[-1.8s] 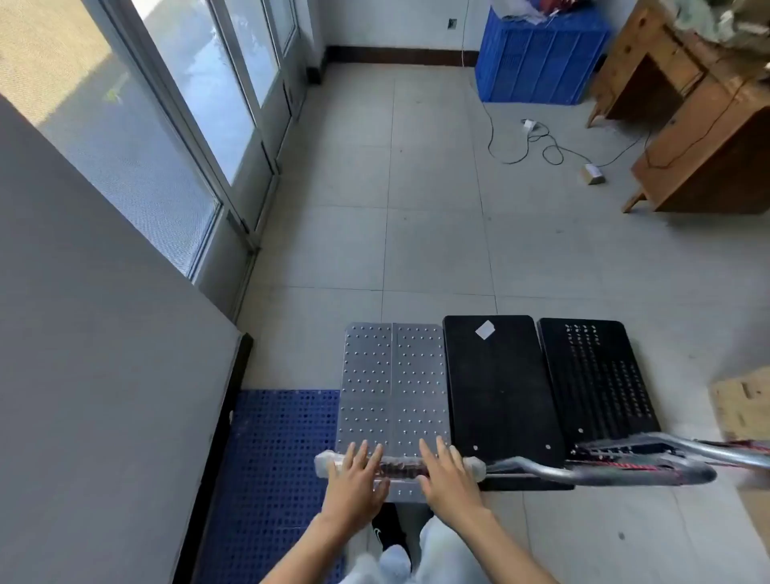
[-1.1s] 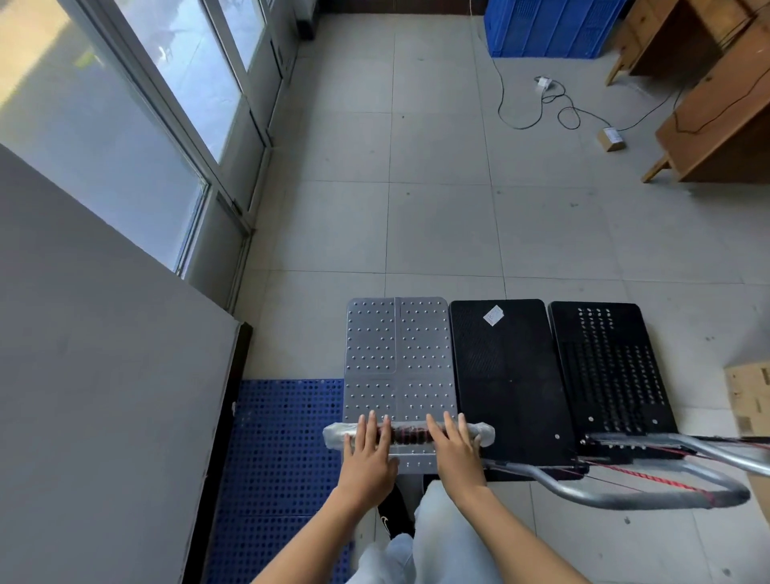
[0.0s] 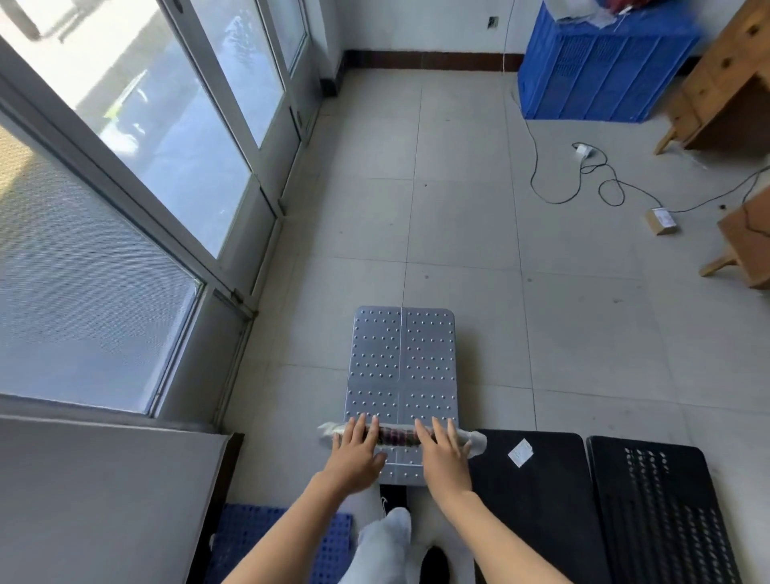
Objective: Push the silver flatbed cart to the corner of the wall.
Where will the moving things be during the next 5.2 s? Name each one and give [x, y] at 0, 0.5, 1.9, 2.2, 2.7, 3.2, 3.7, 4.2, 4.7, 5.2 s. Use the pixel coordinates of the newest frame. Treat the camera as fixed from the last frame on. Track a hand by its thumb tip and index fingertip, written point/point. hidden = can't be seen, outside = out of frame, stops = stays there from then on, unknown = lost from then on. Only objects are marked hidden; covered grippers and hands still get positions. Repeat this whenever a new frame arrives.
silver flatbed cart: [403, 388] [402, 329] [386, 210] [378, 191] [376, 159] [377, 132] [379, 104] [385, 81] stops
left hand: [384, 450]/[374, 415] [378, 320]/[372, 299] [347, 116]/[349, 110] [344, 92]/[344, 84] [336, 45]/[339, 43] [343, 14]/[346, 11] outside outside outside outside
right hand: [437, 457]/[421, 418] [429, 338]/[413, 307] [390, 134]/[376, 121] [386, 106]/[371, 93] [372, 71]/[362, 59] [378, 37]/[368, 29] [382, 0]/outside outside outside outside

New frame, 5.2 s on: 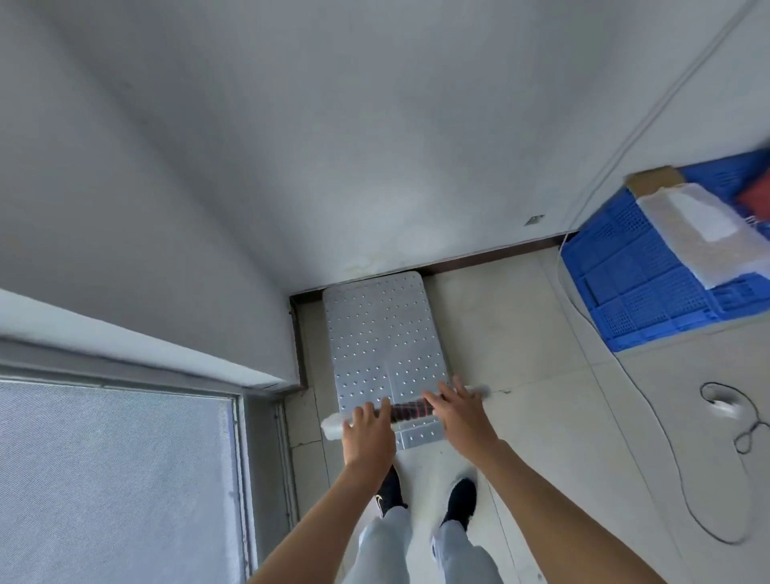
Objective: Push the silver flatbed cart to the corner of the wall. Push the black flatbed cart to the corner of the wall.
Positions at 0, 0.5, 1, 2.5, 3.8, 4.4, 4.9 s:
left hand: [383, 428]/[383, 395] [495, 495]/[493, 454] outside unknown
right hand: [450, 426]/[430, 402] [575, 535]/[578, 485] outside unknown

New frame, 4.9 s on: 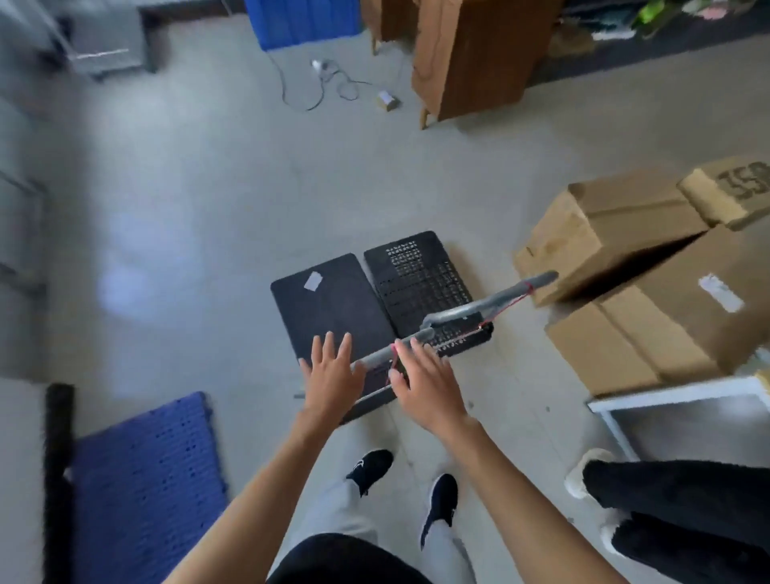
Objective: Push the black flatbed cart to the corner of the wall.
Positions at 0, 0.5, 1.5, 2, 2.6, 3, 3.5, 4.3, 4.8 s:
black solid-deck flatbed cart: [337, 328] [351, 337] [277, 230] [243, 162] [185, 96] [169, 52] [145, 7] outside outside
left hand: [358, 364]/[345, 336] [360, 389]/[337, 366] [286, 284]/[281, 281] [241, 211]/[238, 212] [190, 135]/[190, 140] [166, 92]/[165, 95] [144, 42]/[145, 45] outside outside
right hand: [394, 369]/[400, 341] [393, 368]/[388, 342] [316, 274]/[311, 265] [272, 208]/[269, 207] [224, 138]/[221, 139] [194, 94]/[192, 95] [176, 48]/[172, 47] outside outside

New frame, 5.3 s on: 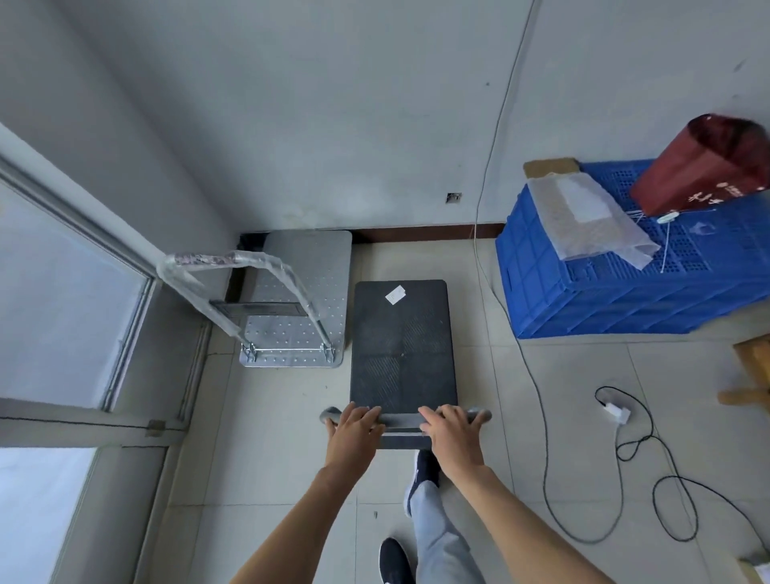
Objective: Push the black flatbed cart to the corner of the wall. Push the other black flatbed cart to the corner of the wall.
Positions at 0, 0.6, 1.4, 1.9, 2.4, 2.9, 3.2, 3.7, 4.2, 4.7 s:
black solid-deck flatbed cart: [402, 359] [395, 244] [395, 215] [388, 224] [392, 292] stops
left hand: [379, 425]/[379, 408] [380, 297]/[379, 296] [381, 273]/[380, 273] [399, 271]/[401, 259] [525, 433]/[538, 410] outside outside unknown
right hand: [432, 440]/[427, 424] [422, 310]/[420, 302] [420, 282]/[420, 268] [423, 275]/[428, 267] [544, 468]/[568, 459] outside unknown

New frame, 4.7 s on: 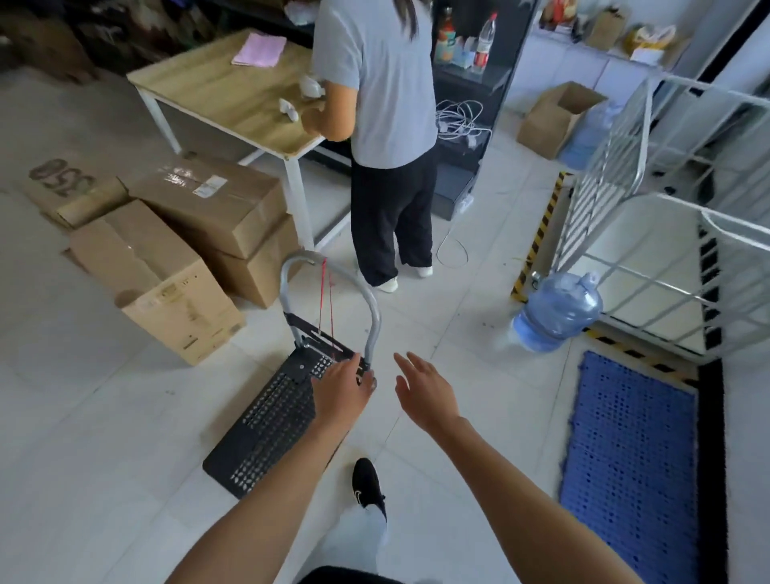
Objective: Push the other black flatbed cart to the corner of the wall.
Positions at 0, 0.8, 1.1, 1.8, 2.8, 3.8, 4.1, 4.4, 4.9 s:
black perforated flatbed cart: [279, 415] [279, 415] [298, 317] [292, 305] [304, 486] outside outside hidden hidden
left hand: [372, 372]/[358, 357] [343, 249]/[327, 249] [328, 269]/[315, 286] [349, 264]/[350, 280] [357, 416]/[353, 427] outside outside outside unknown
right hand: [401, 378]/[398, 353] [355, 234]/[340, 227] [323, 265]/[306, 266] [332, 258]/[317, 271] [335, 400]/[323, 417] outside outside outside unknown

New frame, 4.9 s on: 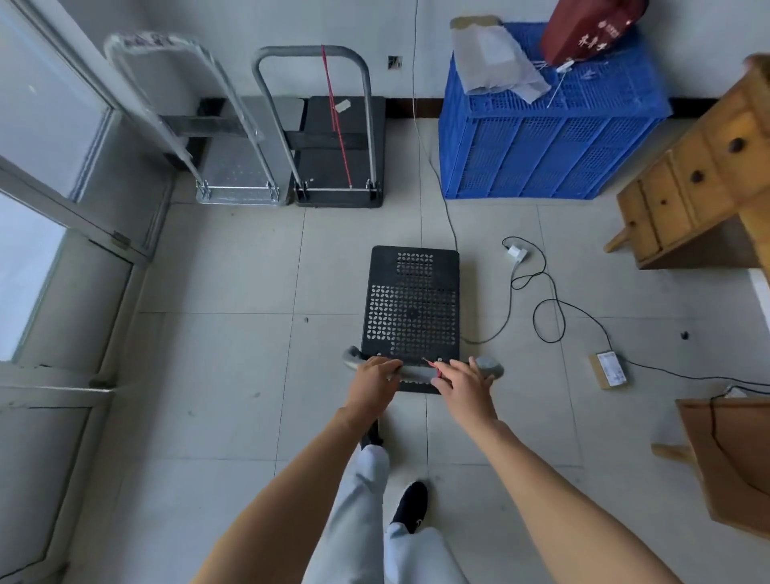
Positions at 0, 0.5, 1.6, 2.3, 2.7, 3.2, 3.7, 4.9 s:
black perforated flatbed cart: [413, 313] [420, 203] [432, 157] [412, 132] [409, 115] [424, 69] [423, 41] [418, 37]
left hand: [395, 375]/[399, 369] [399, 258]/[402, 251] [412, 213]/[413, 211] [401, 175]/[402, 178] [400, 150]/[402, 152] [410, 100]/[410, 100] [413, 71]/[413, 71] [394, 62]/[394, 67]
right hand: [436, 378]/[439, 362] [435, 270]/[435, 260] [443, 227]/[439, 217] [435, 187]/[430, 179] [433, 163]/[429, 158] [439, 112]/[436, 108] [440, 85]/[438, 79] [435, 65]/[431, 58]

